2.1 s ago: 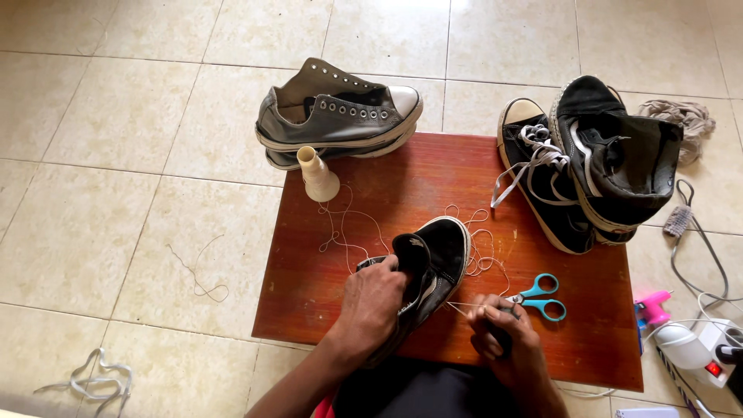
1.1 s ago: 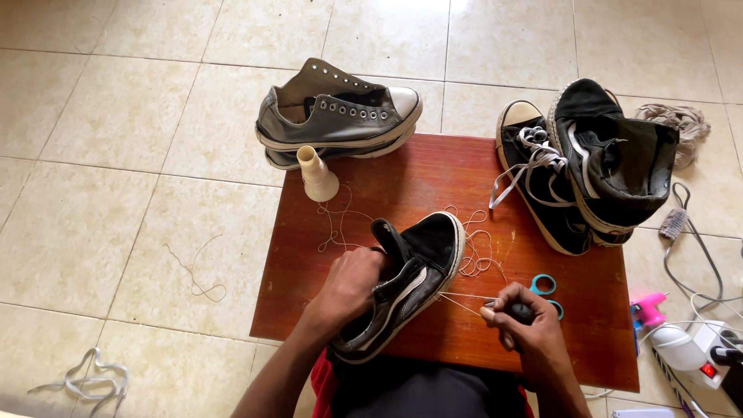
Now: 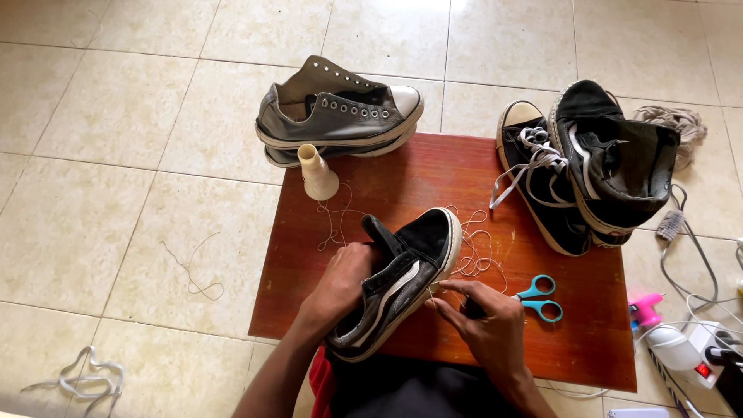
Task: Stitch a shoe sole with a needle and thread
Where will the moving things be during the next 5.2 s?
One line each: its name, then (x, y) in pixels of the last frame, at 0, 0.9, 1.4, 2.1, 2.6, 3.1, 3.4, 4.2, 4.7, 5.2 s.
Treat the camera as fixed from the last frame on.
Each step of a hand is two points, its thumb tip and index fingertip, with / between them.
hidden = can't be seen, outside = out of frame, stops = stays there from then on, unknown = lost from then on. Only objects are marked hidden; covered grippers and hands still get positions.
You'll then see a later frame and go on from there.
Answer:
black sneaker with white side stripe: (397, 283) (407, 285) (420, 286) (421, 300) stops
black-handled stitching awl: (470, 307) (476, 325) (511, 351) (526, 338) (551, 316) (557, 341) (667, 379) outside (607, 284) (522, 275)
white sewing thread: (433, 293) (450, 307) (470, 324) (490, 337) (501, 311) (487, 252) (512, 246) (530, 235) (541, 194) (478, 236)
left hand: (388, 274)/(366, 277) (376, 274)/(371, 282) (395, 285)/(389, 284) (467, 352)/(471, 326) (500, 314)/(496, 307) (479, 267)/(476, 267) (472, 255)/(468, 254) (474, 238)/(468, 235) (477, 223)/(479, 220) (451, 225)/(434, 187)
right hand: (429, 303)/(440, 286) (454, 319)/(465, 320) (482, 353)/(499, 359) (498, 352)/(511, 351) (536, 310)/(510, 280) (524, 338)/(537, 351) (648, 389)/(630, 381) (690, 285)/(708, 295) (714, 193)/(714, 202) (490, 268)/(509, 230)

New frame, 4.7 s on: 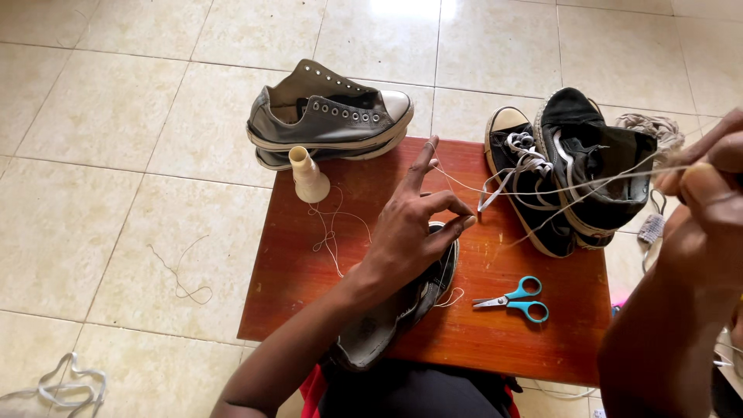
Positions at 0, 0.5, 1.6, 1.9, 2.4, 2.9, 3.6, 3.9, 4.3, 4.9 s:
black sneaker with white side stripe: (409, 300) (409, 300) (417, 288) (418, 287) (405, 291) (405, 291) (417, 285) (410, 289) (381, 279) (372, 275)
black-handled stitching awl: (591, 281) (511, 274) (469, 314) (476, 317) (486, 319) (498, 318) (471, 321) (467, 322) (452, 297) (456, 289)
white sewing thread: (528, 194) (468, 236) (455, 291) (448, 308) (453, 309) (457, 307) (449, 304) (443, 307) (418, 286) (414, 280)
left hand: (467, 222)/(469, 218) (442, 224)/(426, 187) (395, 299)/(393, 303) (393, 299)/(395, 308) (379, 284)/(371, 282) (318, 250)/(309, 256) (398, 297)/(399, 299) (408, 295)/(389, 294) (373, 270)/(363, 277) (361, 262)/(341, 265)
right hand: (689, 193)/(689, 201) (480, 267)/(498, 230) (446, 311)/(451, 303) (453, 310)/(461, 313) (462, 314)/(475, 319) (477, 313)/(485, 317) (444, 315)/(443, 303) (440, 315)/(448, 314) (426, 292)/(432, 301) (421, 299)/(417, 279)

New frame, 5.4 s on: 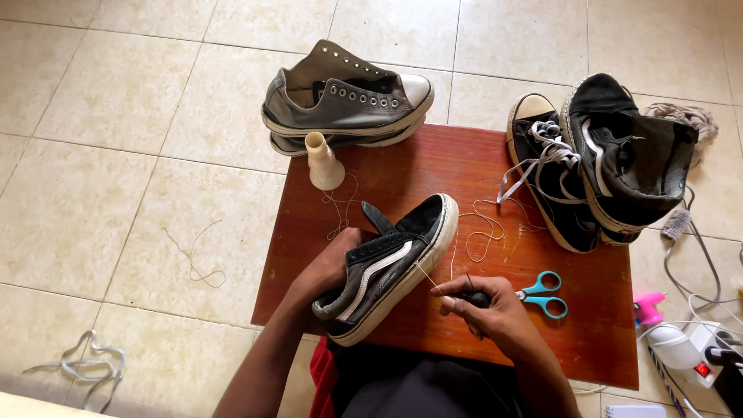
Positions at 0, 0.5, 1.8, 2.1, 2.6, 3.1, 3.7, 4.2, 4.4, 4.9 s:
black-handled stitching awl: (475, 297) (477, 297) (481, 290) (482, 288) (485, 287) (482, 287) (495, 289) (486, 277) (475, 295) (475, 299)
white sewing thread: (428, 276) (430, 276) (433, 271) (433, 270) (436, 270) (433, 271) (441, 271) (453, 278) (477, 247) (477, 247)
left hand: (377, 254)/(359, 261) (377, 257)/(358, 260) (380, 254)/(359, 260) (378, 255)/(359, 261) (378, 257)/(357, 258) (378, 255)/(355, 259) (383, 256)/(360, 263) (380, 261)/(358, 265) (394, 263)/(381, 277) (394, 267)/(374, 276)
right hand: (443, 302)/(433, 294) (445, 300)/(435, 292) (449, 290)/(439, 282) (451, 288)/(441, 281) (454, 286)/(446, 281) (451, 287)/(441, 282) (466, 286)/(455, 281) (487, 279)/(467, 248) (451, 294)/(449, 274) (452, 297)/(455, 288)

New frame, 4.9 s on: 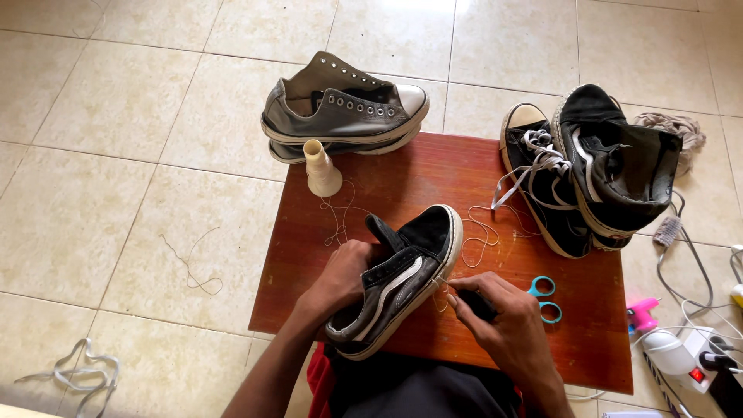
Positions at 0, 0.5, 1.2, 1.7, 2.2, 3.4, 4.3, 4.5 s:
black sneaker with white side stripe: (397, 282) (406, 284) (419, 288) (419, 289) (419, 289) (429, 283) stops
white sewing thread: (472, 250) (472, 250) (368, 259) (398, 264) (411, 266) (367, 267) stops
left hand: (391, 271)/(372, 279) (396, 283)/(372, 284) (394, 284)/(394, 292) (401, 310)/(384, 318) (422, 326)/(424, 318) (420, 292)/(422, 292) (416, 286)/(423, 286) (407, 286)/(414, 288)
right hand: (448, 299)/(452, 291) (453, 303)/(458, 299) (451, 299)/(455, 302) (454, 304)/(459, 304) (455, 306)/(461, 304) (457, 305)/(460, 307) (461, 308)/(466, 304) (461, 299)/(477, 310)

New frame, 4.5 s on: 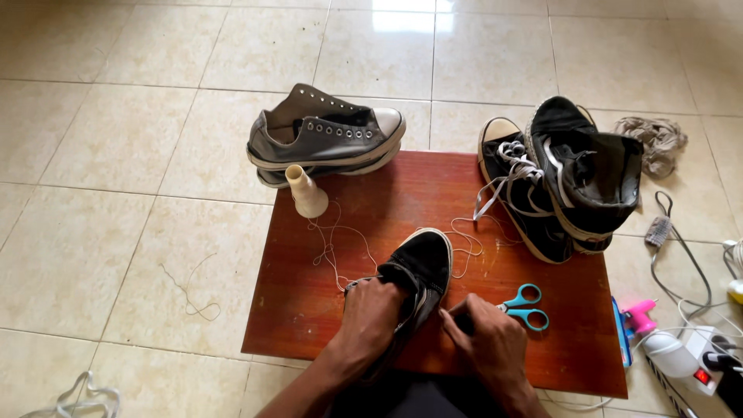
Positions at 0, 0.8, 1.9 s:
black-handled stitching awl: (462, 320) (482, 339) (503, 340)
white sewing thread: (349, 282) (448, 311) (454, 317)
left hand: (392, 302)/(399, 304) (392, 319)/(389, 318) (412, 304)/(393, 307)
right hand: (443, 311)/(459, 321) (446, 343)/(467, 331) (488, 329)/(485, 342)

